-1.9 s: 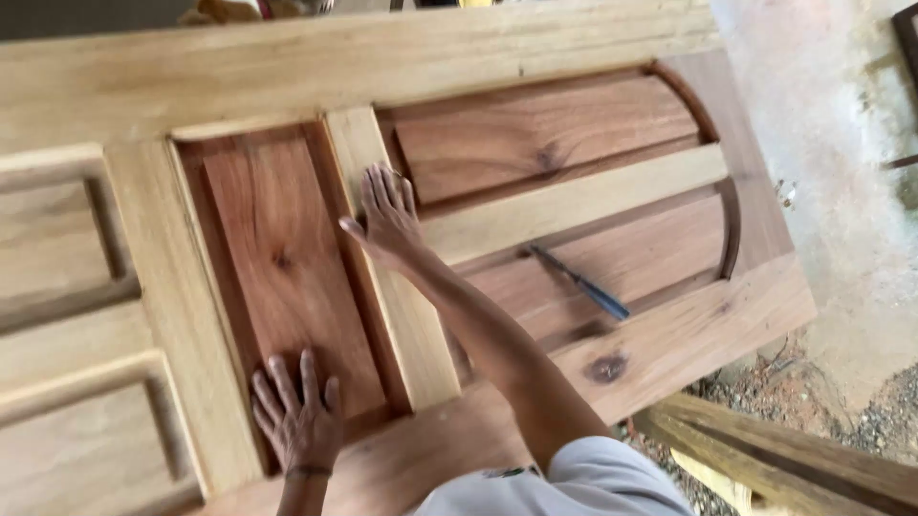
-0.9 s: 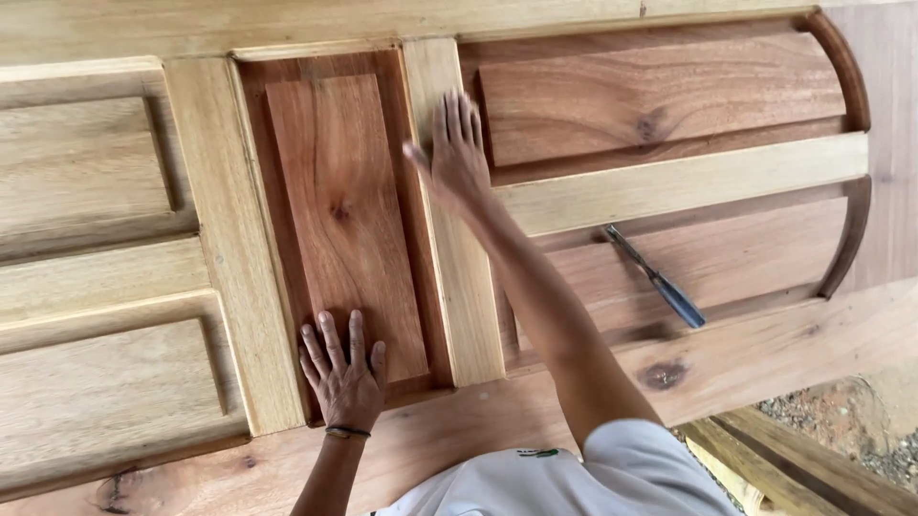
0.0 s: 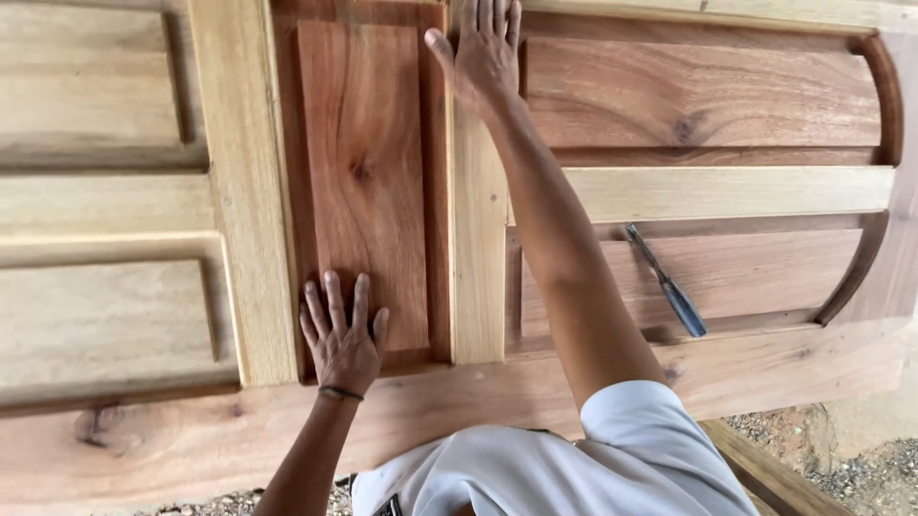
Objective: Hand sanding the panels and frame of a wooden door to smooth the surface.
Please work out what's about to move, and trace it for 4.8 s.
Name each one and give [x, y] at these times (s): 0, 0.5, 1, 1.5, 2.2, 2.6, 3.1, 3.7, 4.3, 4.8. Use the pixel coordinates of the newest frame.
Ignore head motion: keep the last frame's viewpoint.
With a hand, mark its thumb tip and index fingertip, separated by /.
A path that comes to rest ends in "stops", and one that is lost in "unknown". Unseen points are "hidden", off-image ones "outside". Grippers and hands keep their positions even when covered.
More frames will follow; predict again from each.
folded reddish-brown sandpaper: hidden [477, 219] hidden hidden hidden hidden [507, 174] [484, 183] [460, 192] hidden
right hand: [426, 31]/outside [422, 268]/[449, 213] [405, 111]/[442, 66] [446, 353]/[474, 307] [448, 252]/[485, 204] [444, 218]/[492, 172] [447, 197]/[492, 153] [431, 135]/[472, 89] [412, 241]/[443, 182] [412, 129]/[454, 73]

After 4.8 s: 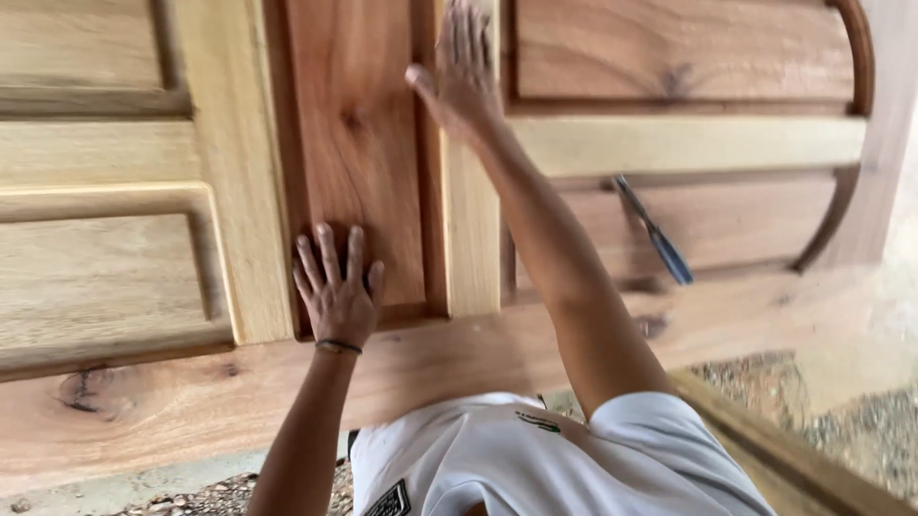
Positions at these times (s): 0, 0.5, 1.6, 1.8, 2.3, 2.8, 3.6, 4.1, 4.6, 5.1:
folded reddish-brown sandpaper: hidden hidden hidden hidden [508, 316] [506, 311] [502, 304] [524, 271] [517, 299] [519, 284]
right hand: [402, 69]/[444, 10] [446, 311]/[481, 264] [537, 332]/[533, 311] [507, 339]/[513, 315] [495, 326]/[503, 304] [484, 243]/[491, 221] [495, 322]/[495, 295] [533, 266]/[526, 263] [520, 304]/[514, 303] [521, 295]/[525, 311]

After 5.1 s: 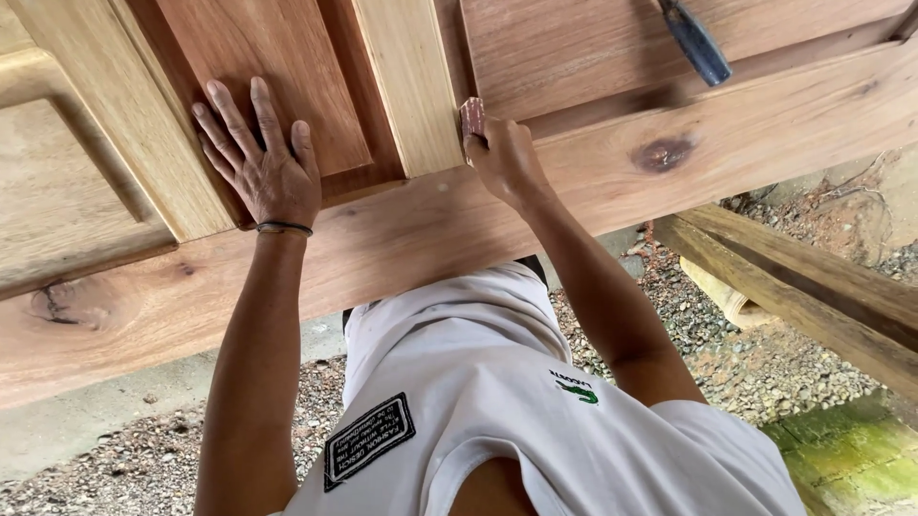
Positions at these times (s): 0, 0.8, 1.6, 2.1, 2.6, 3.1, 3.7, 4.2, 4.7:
folded reddish-brown sandpaper: [472, 122] [470, 91] [447, 50] [465, 75] [442, 17] [478, 117] [471, 115] [470, 140] [477, 137]
right hand: [478, 137]/[484, 156] [473, 105]/[472, 118] [438, 48]/[444, 63] [466, 60]/[462, 62] outside/[443, 6] [470, 116]/[475, 132] [465, 114]/[467, 117] [473, 147]/[486, 157] [473, 153]/[485, 157]

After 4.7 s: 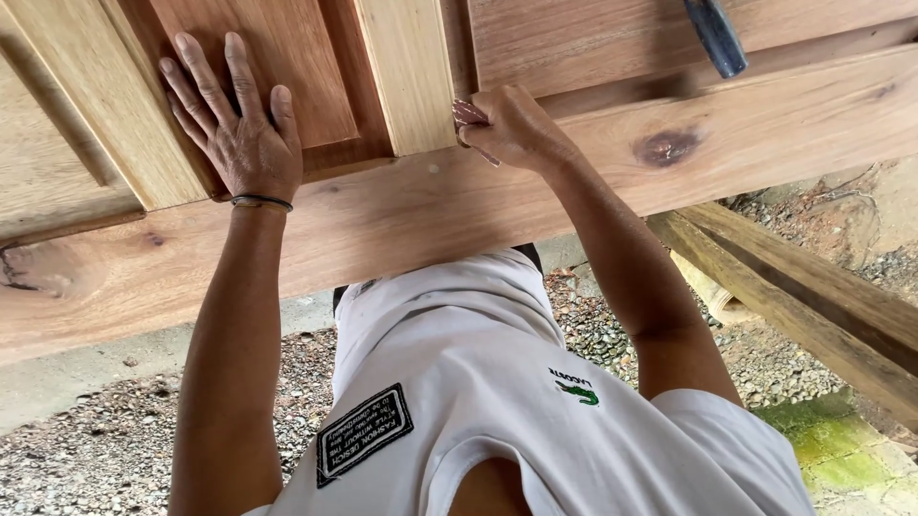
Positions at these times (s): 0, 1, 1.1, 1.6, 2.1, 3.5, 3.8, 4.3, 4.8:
folded reddish-brown sandpaper: [469, 118] [459, 136] [451, 136] [455, 130] [462, 130] outside outside [455, 136] [424, 110]
left hand: [279, 85]/[229, 37] [278, 88]/[228, 37] [277, 86]/[227, 36] [274, 90]/[222, 39] [278, 89]/[228, 39] [270, 85]/[221, 33] [275, 85]/[224, 32] [280, 81]/[230, 32] [319, 123]/[296, 80]
right hand: [464, 135]/[476, 140] [474, 137]/[480, 149] [482, 126]/[483, 143] [463, 146]/[480, 143] [463, 142]/[481, 140] outside outside [461, 139]/[472, 144] [414, 104]/[425, 120]

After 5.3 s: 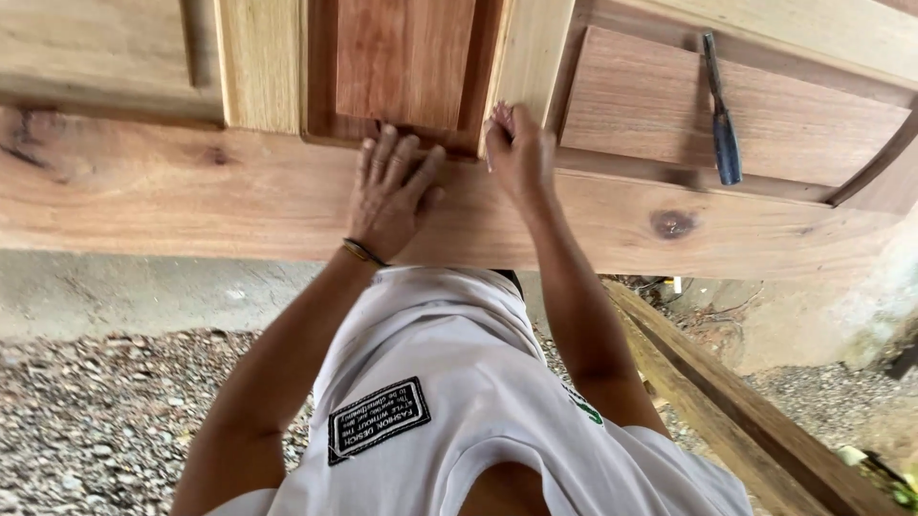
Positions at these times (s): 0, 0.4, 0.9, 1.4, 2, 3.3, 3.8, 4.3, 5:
folded reddish-brown sandpaper: [499, 126] [490, 185] [428, 167] [368, 153] [413, 148] [312, 140] [304, 142] [408, 151] [430, 145]
left hand: [442, 190]/[441, 153] [281, 176]/[245, 129] [222, 165]/[162, 111] [123, 88]/[38, 35] [213, 348]/[313, 346] [463, 226]/[428, 184] [207, 114]/[202, 99] [170, 92]/[117, 61] [153, 82]/[115, 58]
right hand: [490, 124]/[503, 136] [505, 193]/[495, 169] [434, 168]/[422, 155] [372, 167]/[349, 137] [419, 157]/[388, 137] [342, 142]/[313, 138] [335, 141]/[334, 157] [439, 154]/[410, 144] [447, 150]/[428, 148]

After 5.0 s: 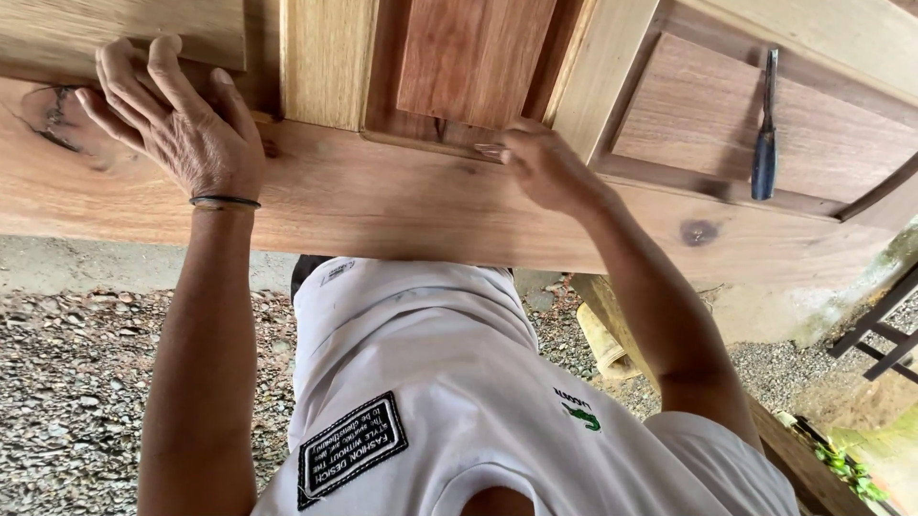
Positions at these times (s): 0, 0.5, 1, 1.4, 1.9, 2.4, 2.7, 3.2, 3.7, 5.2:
folded reddish-brown sandpaper: [492, 149] [513, 156] [483, 153] [411, 143] [432, 144] [514, 160] [435, 145] [394, 140] [483, 152] [523, 185]
left hand: [217, 72]/[178, 43] [224, 74]/[182, 44] [220, 75]/[179, 45] [219, 77]/[179, 48] [217, 77]/[175, 51] [215, 76]/[185, 46] [217, 76]/[190, 47] [212, 80]/[191, 50] [462, 164]/[468, 153] [544, 194]/[540, 189]
right hand: [510, 157]/[489, 152] [511, 154]/[511, 156] [481, 155]/[484, 157] [417, 146]/[418, 146] [430, 147]/[432, 149] [511, 162]/[510, 158] [447, 151]/[450, 152] [410, 146]/[434, 156] [475, 159]/[483, 146] [525, 205]/[551, 176]

